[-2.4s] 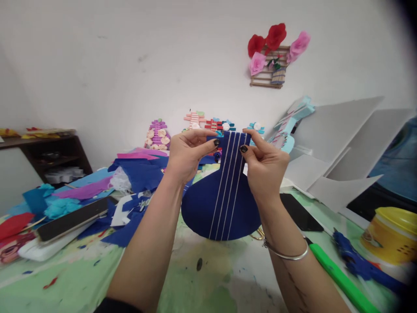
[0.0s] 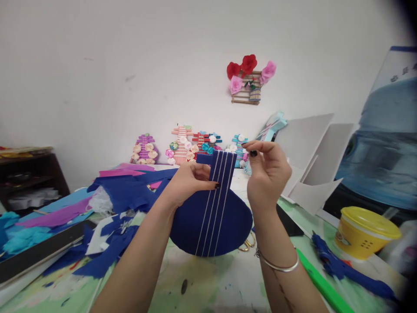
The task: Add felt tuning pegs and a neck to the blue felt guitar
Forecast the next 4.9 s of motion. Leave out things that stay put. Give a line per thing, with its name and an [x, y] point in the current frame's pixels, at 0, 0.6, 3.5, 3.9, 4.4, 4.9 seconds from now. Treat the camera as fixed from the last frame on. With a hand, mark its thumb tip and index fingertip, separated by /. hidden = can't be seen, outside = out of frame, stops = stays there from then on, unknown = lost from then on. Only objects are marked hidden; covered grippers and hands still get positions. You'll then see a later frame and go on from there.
blue felt guitar with white strings: [214, 211] [212, 212] [171, 232] stops
blue hot glue gun: [336, 265] [336, 265] [332, 263] [338, 250] [270, 196] [244, 223]
small blue felt tuning peg: hidden hidden hidden [246, 214] [211, 211] [205, 209]
right hand: [257, 150]/[250, 150] [236, 158]/[228, 151] [359, 285]/[343, 264] [351, 264]/[341, 249] [263, 211]/[258, 211] [235, 231]/[243, 245]

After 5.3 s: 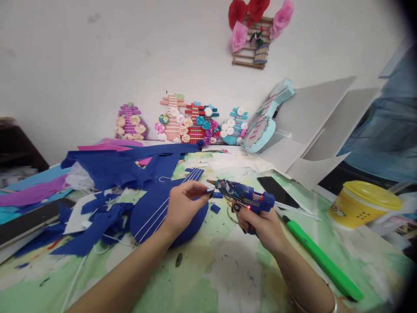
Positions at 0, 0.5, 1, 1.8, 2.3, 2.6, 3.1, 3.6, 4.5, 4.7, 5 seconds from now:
blue hot glue gun: [246, 197] [248, 196] [246, 196] [253, 192] [247, 197] stops
small blue felt tuning peg: [209, 191] [204, 187] [204, 187] [209, 190] [202, 186] stops
left hand: [212, 195]/[208, 192] [208, 191]/[202, 186] [208, 194]/[206, 186] [212, 197]/[207, 189] [202, 187]/[203, 183] [202, 186]/[204, 184] [203, 187]/[205, 185] [201, 186]/[203, 184] stops
right hand: [236, 207]/[243, 221] [238, 206]/[248, 223] [237, 206]/[246, 221] [243, 202]/[251, 219] [239, 208]/[249, 224] stops

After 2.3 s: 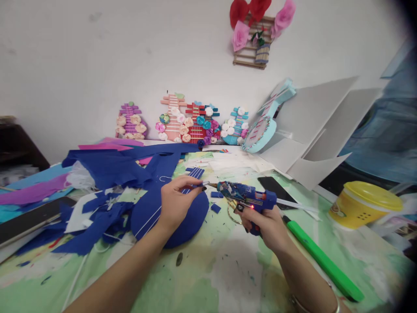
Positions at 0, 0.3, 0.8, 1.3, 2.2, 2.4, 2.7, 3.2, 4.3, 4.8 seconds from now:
blue hot glue gun: [249, 197] [247, 197] [245, 197] [248, 196] [245, 198] [244, 198] [246, 197] [246, 197] [243, 199] [244, 206]
right hand: [240, 208]/[250, 224] [237, 208]/[248, 224] [237, 209]/[249, 225] [238, 207]/[249, 223] [236, 209]/[246, 223] [236, 208]/[247, 224] [237, 208]/[248, 224] [238, 207]/[248, 224] [235, 207]/[243, 222] [246, 212]/[245, 211]

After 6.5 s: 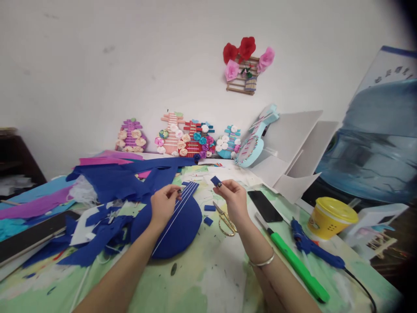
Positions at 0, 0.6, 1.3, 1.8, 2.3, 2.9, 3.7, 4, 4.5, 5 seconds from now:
blue felt guitar with white strings: [172, 223] [173, 225] [206, 198] stops
small blue felt tuning peg: [216, 182] [230, 186] [234, 144] [225, 147] stops
left hand: [178, 191]/[181, 189] [196, 190]/[187, 186] [217, 162]/[195, 152] [216, 162]/[195, 151] [216, 162]/[196, 152] [217, 162]/[197, 153] stops
right hand: [219, 185]/[221, 187] [233, 187]/[236, 185] [237, 147]/[240, 139] [229, 147]/[231, 145] [228, 148]/[230, 145] [228, 148]/[229, 145] [227, 148]/[229, 146] stops

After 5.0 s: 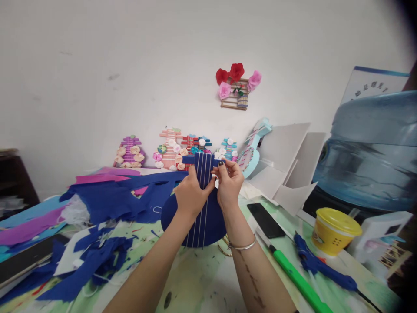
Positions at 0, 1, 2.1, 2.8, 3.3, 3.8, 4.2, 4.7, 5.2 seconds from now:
right hand: [221, 162]/[223, 162] [220, 161]/[223, 163] [219, 161]/[219, 158] [221, 164]/[222, 157] [222, 163]/[222, 156] [214, 168]/[214, 175] [231, 158]/[227, 160] [328, 156]/[306, 159] [223, 164]/[224, 155]

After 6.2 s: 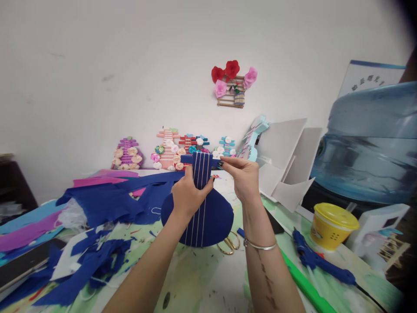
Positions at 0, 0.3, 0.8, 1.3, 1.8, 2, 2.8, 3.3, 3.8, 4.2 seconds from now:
left hand: [211, 178]/[193, 167] [212, 178]/[195, 167] [186, 160]/[185, 159] [188, 161]/[187, 158] [190, 162]/[190, 159] [190, 163]/[191, 159] [188, 164]/[189, 160] [189, 164]/[190, 160] [187, 163]/[189, 158] [196, 174]/[193, 164]
right hand: [222, 163]/[222, 156] [222, 164]/[222, 157] [214, 161]/[215, 156] [211, 159]/[210, 162] [211, 159]/[210, 163] [211, 159]/[210, 163] [209, 160]/[209, 164] [210, 160]/[209, 162] [211, 159]/[211, 161] [205, 165]/[208, 162]

